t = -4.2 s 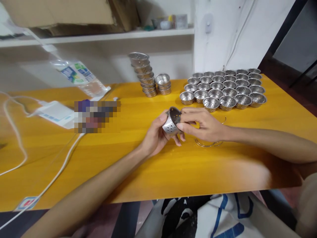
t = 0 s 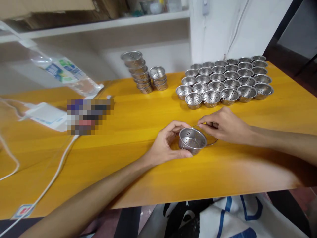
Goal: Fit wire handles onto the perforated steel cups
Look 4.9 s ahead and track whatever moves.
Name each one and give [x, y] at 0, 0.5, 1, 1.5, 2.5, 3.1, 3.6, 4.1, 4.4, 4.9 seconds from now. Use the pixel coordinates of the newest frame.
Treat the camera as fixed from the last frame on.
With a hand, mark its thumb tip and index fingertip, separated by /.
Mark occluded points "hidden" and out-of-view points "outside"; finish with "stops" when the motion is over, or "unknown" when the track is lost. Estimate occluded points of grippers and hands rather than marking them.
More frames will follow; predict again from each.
perforated steel cup: [192, 141] [189, 138] [185, 138] [185, 140] [176, 103] stops
perforated steel cup: [158, 73] [158, 73] [158, 73] [158, 73] [158, 73] [158, 73] [159, 74] [187, 124] [186, 133] [187, 144]
curved wire handle: [196, 126] [191, 131] [186, 134] [185, 138] hidden hidden hidden hidden hidden hidden
curved wire handle: hidden hidden hidden hidden hidden hidden hidden [208, 117] [206, 115] [195, 127]
left hand: [192, 159]/[188, 129] [191, 146]/[191, 131] [185, 143]/[190, 129] [188, 147]/[191, 131] [181, 108]/[173, 95] [165, 95]/[162, 89] [161, 77]/[161, 80] [174, 127]/[177, 127] [187, 146]/[179, 136] [190, 161]/[182, 131]
right hand: [202, 126]/[203, 133] [192, 129]/[187, 133] [190, 144]/[197, 142] [188, 148]/[197, 145] [208, 120]/[199, 111] [212, 129]/[207, 131] [226, 116]/[218, 117] [219, 117]/[214, 123] [212, 114]/[209, 117] [201, 124]/[204, 131]

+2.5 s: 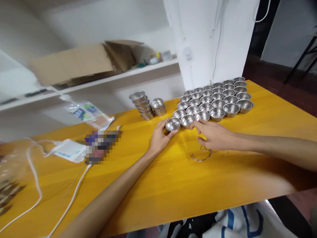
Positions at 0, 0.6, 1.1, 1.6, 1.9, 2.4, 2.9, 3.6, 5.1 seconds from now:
perforated steel cup: [158, 104] [158, 104] [159, 103] [182, 143] [183, 151] [183, 160] [186, 163] [195, 159] [187, 150]
curved wire handle: hidden hidden hidden [202, 133] [197, 132] [188, 144] [180, 151] [183, 149] [179, 154]
left hand: [178, 129]/[171, 118] [163, 120]/[161, 115] [160, 106]/[161, 107] [172, 147]/[174, 146] [184, 163]/[177, 154] [185, 175]/[177, 149] [186, 182]/[178, 149] [193, 177]/[180, 151] [187, 165]/[185, 148]
right hand: [200, 137]/[192, 130] [206, 144]/[203, 147] [215, 131]/[210, 133] [211, 132]/[208, 138] [202, 131]/[201, 133] [192, 141]/[196, 147] [185, 150]/[188, 154] [186, 146]/[189, 151] [179, 160]/[190, 157]

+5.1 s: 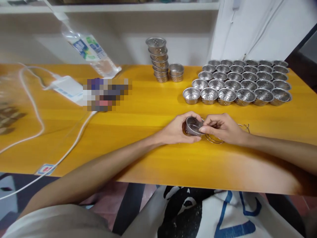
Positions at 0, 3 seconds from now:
perforated steel cup: [194, 127] [276, 110]

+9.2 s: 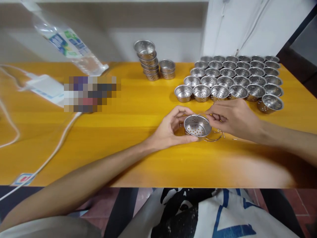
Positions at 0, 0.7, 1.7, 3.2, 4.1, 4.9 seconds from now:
perforated steel cup: hidden hidden [205, 131] [251, 108] [258, 105] [272, 96]
curved wire handle: [204, 116] [197, 121] [195, 128] [237, 100] [250, 97] hidden
left hand: [198, 142]/[192, 116] [197, 139]/[199, 120] [198, 145]/[197, 125] [198, 137]/[204, 108] [192, 132]/[202, 113] [175, 93]/[174, 85]
right hand: [208, 115]/[214, 123] [198, 131]/[203, 130] [193, 136]/[202, 134] [236, 101]/[236, 101] [255, 97]/[253, 96] [220, 125]/[221, 130]

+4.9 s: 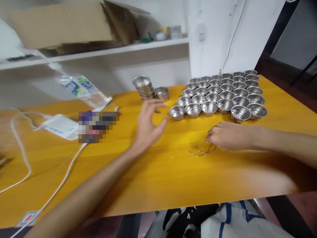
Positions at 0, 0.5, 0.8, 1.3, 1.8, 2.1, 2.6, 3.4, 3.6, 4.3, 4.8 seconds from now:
perforated steel cup: [142, 83] [137, 75] [150, 94] [152, 109] [149, 103] [185, 132] [187, 137] [184, 138] [183, 138] [185, 144] [190, 148]
perforated steel cup: [144, 89] [138, 82] [151, 103] [155, 117] [157, 115] stops
curved wire handle: hidden hidden [201, 131] [200, 132] [200, 131] [196, 128] [201, 126] [194, 126] [197, 134] [196, 132] [198, 130]
left hand: [169, 115]/[167, 108] [144, 74]/[146, 94] [159, 99]/[147, 104] [159, 112]/[152, 115] [162, 112]/[149, 106] [190, 147]/[180, 117] [194, 157]/[181, 124] [195, 160]/[181, 127] [192, 156]/[179, 127] [198, 164]/[183, 134] [203, 170]/[188, 137]
right hand: [214, 137]/[216, 141] [217, 135]/[218, 141] [215, 136]/[216, 141] [214, 139]/[218, 143] [208, 134]/[210, 138] [205, 122]/[203, 126] [203, 122]/[202, 124] [205, 130]/[196, 131] [204, 134]/[201, 137] [201, 131]/[202, 134] [202, 133]/[203, 136]

